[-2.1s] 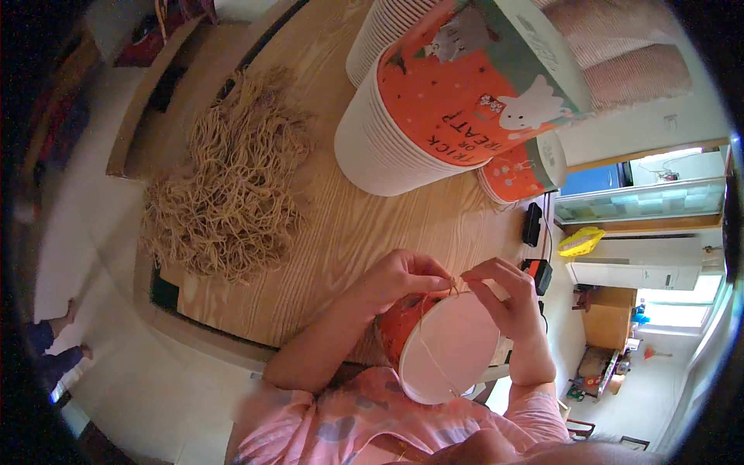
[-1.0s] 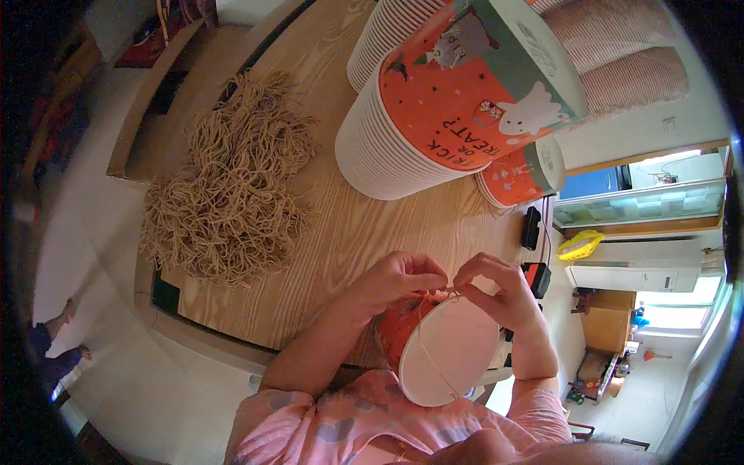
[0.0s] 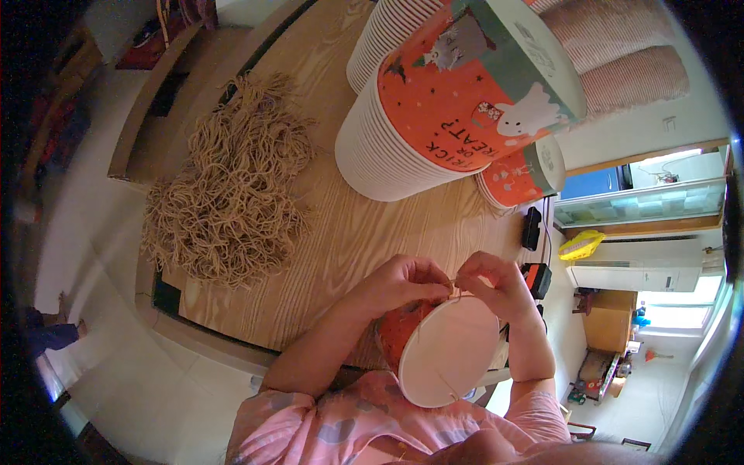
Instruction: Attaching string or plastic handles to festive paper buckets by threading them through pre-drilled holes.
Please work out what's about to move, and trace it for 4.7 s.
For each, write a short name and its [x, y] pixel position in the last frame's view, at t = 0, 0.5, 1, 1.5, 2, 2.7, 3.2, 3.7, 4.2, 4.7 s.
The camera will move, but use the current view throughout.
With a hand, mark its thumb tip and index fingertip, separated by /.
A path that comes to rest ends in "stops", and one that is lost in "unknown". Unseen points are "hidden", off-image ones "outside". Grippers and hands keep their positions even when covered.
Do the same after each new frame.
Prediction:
left hand: [446, 292]/[449, 285] [447, 289]/[447, 289] [446, 291]/[445, 294] [445, 283]/[444, 283] [448, 292]/[449, 284] [438, 271]/[446, 278] [440, 282]/[448, 284] [441, 291]/[446, 287] [441, 288]/[442, 283] [435, 279]/[435, 276]
right hand: [461, 283]/[459, 281] [463, 278]/[455, 263] [458, 281]/[459, 284] [454, 275]/[451, 275] [459, 278]/[458, 275] [457, 289]/[464, 283] [451, 292]/[454, 283] [453, 283]/[453, 276] [450, 286]/[450, 278] [453, 289]/[454, 283]

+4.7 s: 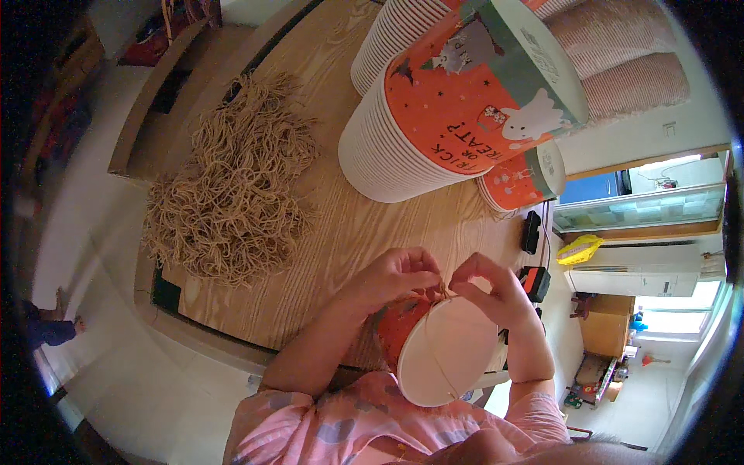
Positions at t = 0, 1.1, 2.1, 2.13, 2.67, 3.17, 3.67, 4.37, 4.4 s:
left hand: [436, 280]/[436, 277] [440, 297]/[439, 289] [438, 297]/[438, 283] [440, 297]/[439, 283] [437, 292]/[435, 283] [436, 290]/[433, 282] [445, 296]/[441, 280] stops

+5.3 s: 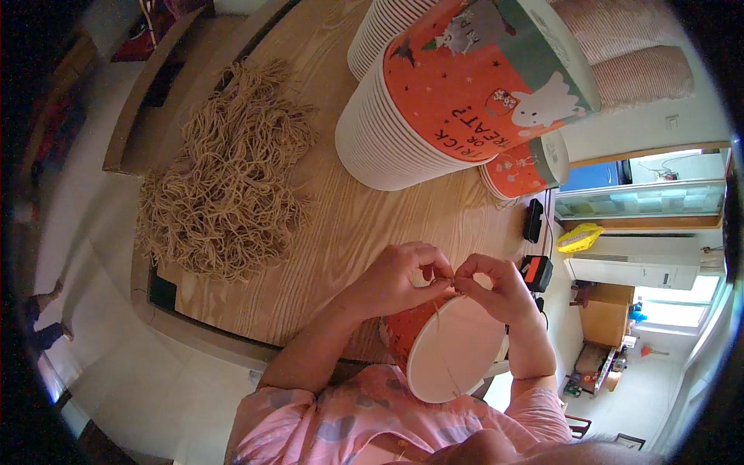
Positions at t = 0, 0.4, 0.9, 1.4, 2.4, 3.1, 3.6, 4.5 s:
orange Halloween paper bucket: [446, 344] [447, 343] [449, 343] [447, 341] [445, 343] [432, 353] [431, 357] [434, 351]
tan twine handle: [441, 331] [440, 328] [436, 323] [442, 326] [432, 319] [418, 331] [415, 332] [409, 334]
left hand: [449, 288]/[445, 276] [444, 284]/[441, 275] [437, 272]/[435, 263] [442, 282]/[440, 278] [432, 284]/[423, 276] [438, 291]/[436, 292] [434, 303]/[431, 297] [425, 254]/[423, 253]
right hand: [457, 285]/[456, 281] [453, 289]/[455, 281] [454, 286]/[458, 282] [453, 283]/[453, 277] [464, 290]/[463, 288] [455, 299]/[454, 293] [456, 308]/[453, 305] [555, 197]/[567, 174]

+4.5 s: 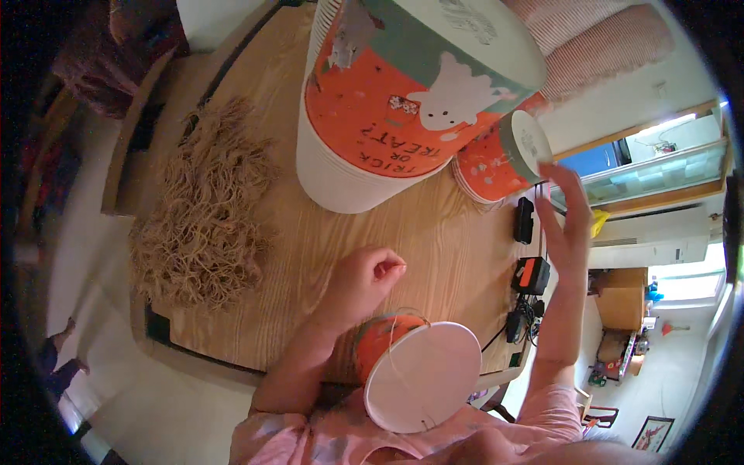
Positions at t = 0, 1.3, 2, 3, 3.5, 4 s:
short stack of orange buckets with handles: [501, 158] [511, 172] [508, 173] [509, 180] stops
left hand: [403, 273]/[402, 271] [474, 200]/[470, 189] [459, 187]/[454, 181] [469, 197]/[465, 209] stops
right hand: [535, 197]/[547, 169] [557, 195]/[558, 179] [556, 195]/[556, 177] [562, 196]/[564, 189] stops

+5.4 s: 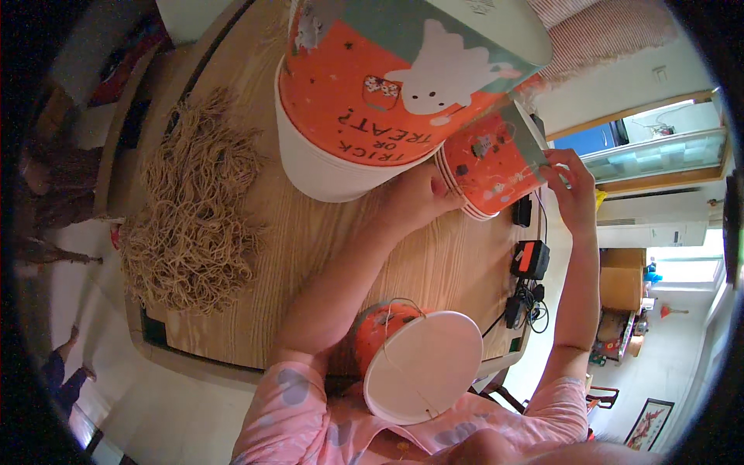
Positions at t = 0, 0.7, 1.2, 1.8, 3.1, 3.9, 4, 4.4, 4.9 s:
orange Halloween paper bucket: [417, 362] [417, 362] [417, 362] [417, 362] [417, 362] [417, 362] [417, 362] [417, 362] [431, 373]
tan twine handle: [386, 348] [386, 348] [386, 348] [386, 348] [386, 348] [386, 348] [386, 348] [386, 348] [408, 370]
short stack of orange buckets with handles: [492, 160] [495, 149] [492, 139] [468, 153] [488, 156] stops
left hand: [462, 200]/[440, 194] [465, 210]/[461, 213] [470, 229]/[471, 215] [482, 236]/[485, 207] [458, 201]/[470, 208] [426, 255]/[432, 256] [400, 261]/[408, 263] [370, 333]/[374, 318] [382, 341]/[378, 318]
right hand: [545, 169]/[546, 158] [543, 151]/[544, 142] [527, 118]/[531, 114] [490, 132]/[502, 129] [495, 217]/[495, 208] [490, 239]/[488, 226] [495, 249]/[493, 236] [470, 320]/[477, 299] [443, 324]/[436, 317]

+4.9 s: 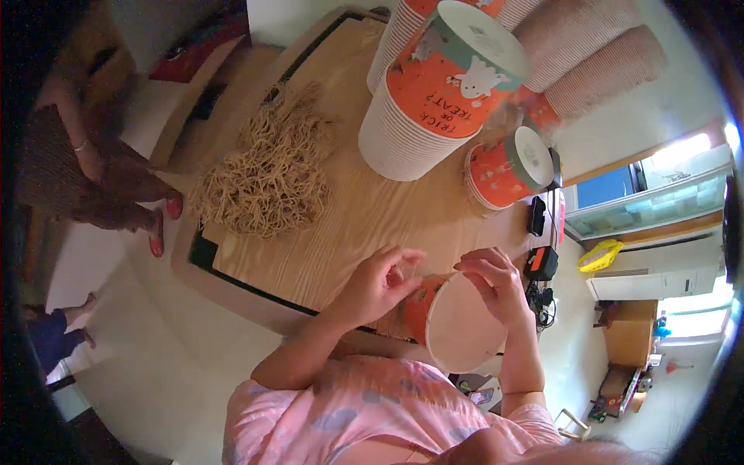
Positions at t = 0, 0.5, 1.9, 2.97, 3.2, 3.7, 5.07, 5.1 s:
orange Halloween paper bucket: [455, 321] [457, 316] [466, 339] [459, 346] [459, 345] [458, 347] [481, 299] [482, 300]
tan twine handle: [434, 311] [450, 334] [458, 291] [465, 300] [463, 299] [491, 324] [501, 295] [502, 294]
left hand: [419, 277]/[419, 258] [427, 264]/[426, 242] [454, 304]/[448, 295] [449, 302]/[449, 294] [458, 303]/[455, 294] [456, 311]/[459, 301] [466, 314]/[462, 310] [466, 314]/[462, 311]
right hand: [468, 277]/[464, 268] [454, 347]/[452, 334] [466, 267]/[469, 269] [462, 288]/[462, 285] [462, 289]/[463, 285] [459, 288]/[461, 286] [517, 281]/[516, 259] [518, 281]/[517, 257]

